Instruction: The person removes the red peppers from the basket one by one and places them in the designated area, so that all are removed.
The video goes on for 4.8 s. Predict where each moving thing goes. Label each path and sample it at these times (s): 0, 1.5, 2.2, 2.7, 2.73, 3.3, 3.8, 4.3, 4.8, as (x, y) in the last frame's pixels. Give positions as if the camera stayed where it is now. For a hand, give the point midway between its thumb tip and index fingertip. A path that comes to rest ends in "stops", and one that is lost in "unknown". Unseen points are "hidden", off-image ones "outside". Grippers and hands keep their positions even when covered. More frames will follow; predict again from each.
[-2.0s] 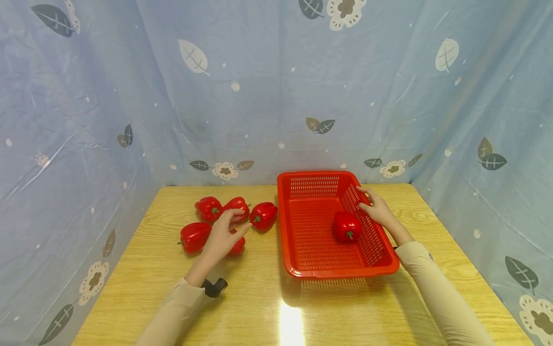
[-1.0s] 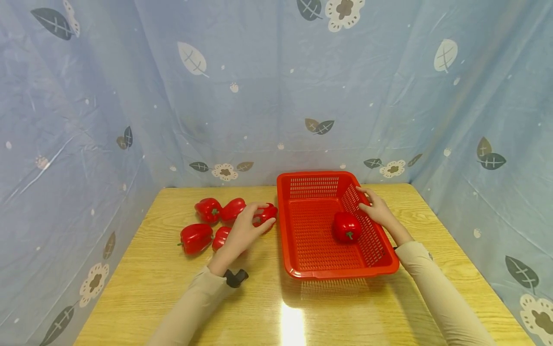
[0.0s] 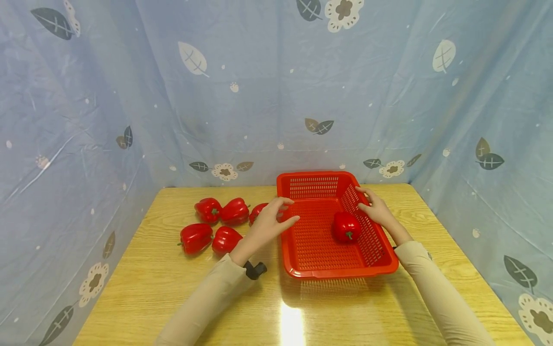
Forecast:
left hand: (298, 212) (328, 195) (344, 202) (345, 207) (345, 207) (346, 214) (348, 220) stops

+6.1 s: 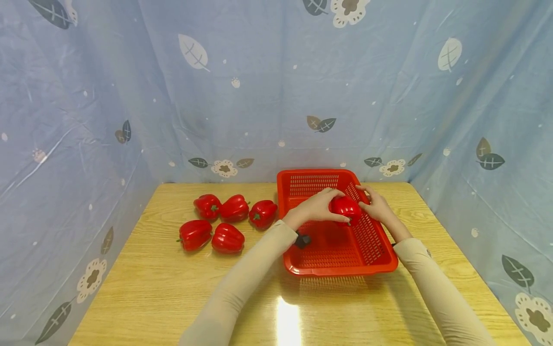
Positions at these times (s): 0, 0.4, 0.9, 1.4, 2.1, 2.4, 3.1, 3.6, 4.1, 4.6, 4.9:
red bell pepper: (346, 210) (342, 207) (339, 206) (333, 204) (321, 205) (314, 206) (300, 206) (288, 208) (276, 213) (268, 215) (266, 218)
left hand: (349, 209) (343, 207) (342, 205) (336, 203) (324, 204) (316, 205) (300, 205) (289, 207) (275, 212) (267, 214) (263, 218)

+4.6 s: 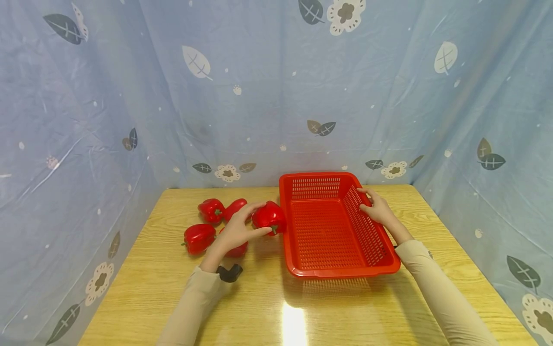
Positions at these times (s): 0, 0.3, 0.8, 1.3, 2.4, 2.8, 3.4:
red bell pepper: (270, 218) (268, 221) (265, 229) (266, 237) (265, 246) stops
left hand: (269, 217) (265, 221) (265, 230) (266, 238) (265, 246) (265, 246) (264, 238)

